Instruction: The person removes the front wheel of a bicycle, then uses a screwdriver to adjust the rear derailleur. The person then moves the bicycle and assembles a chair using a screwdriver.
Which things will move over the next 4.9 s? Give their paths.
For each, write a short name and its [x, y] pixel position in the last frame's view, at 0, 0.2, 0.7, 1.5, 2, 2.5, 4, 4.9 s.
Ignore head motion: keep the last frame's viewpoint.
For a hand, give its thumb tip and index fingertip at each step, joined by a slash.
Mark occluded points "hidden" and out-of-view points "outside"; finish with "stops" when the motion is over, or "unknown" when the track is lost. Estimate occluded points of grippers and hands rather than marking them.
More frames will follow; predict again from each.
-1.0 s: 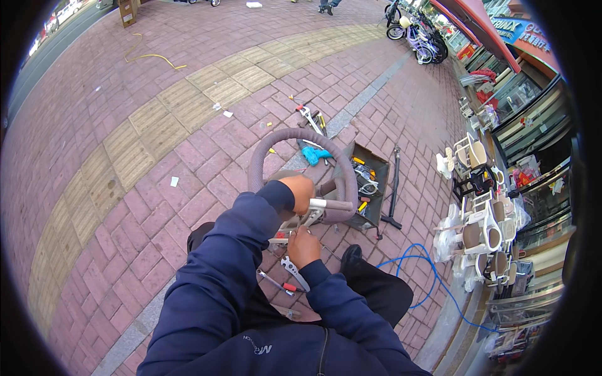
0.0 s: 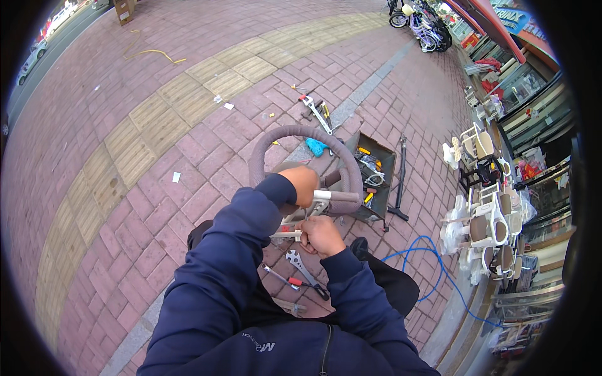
small metal wrench: [306, 217] [305, 222] [299, 220] [299, 216] [302, 217] [321, 218] [318, 217] [309, 217]
right hand: [301, 225]/[296, 232] [300, 231]/[303, 239] [293, 229]/[298, 229] [293, 225]/[298, 221] [299, 227]/[302, 233] [323, 229]/[325, 226] [322, 229]/[325, 230] [308, 231]/[311, 230]

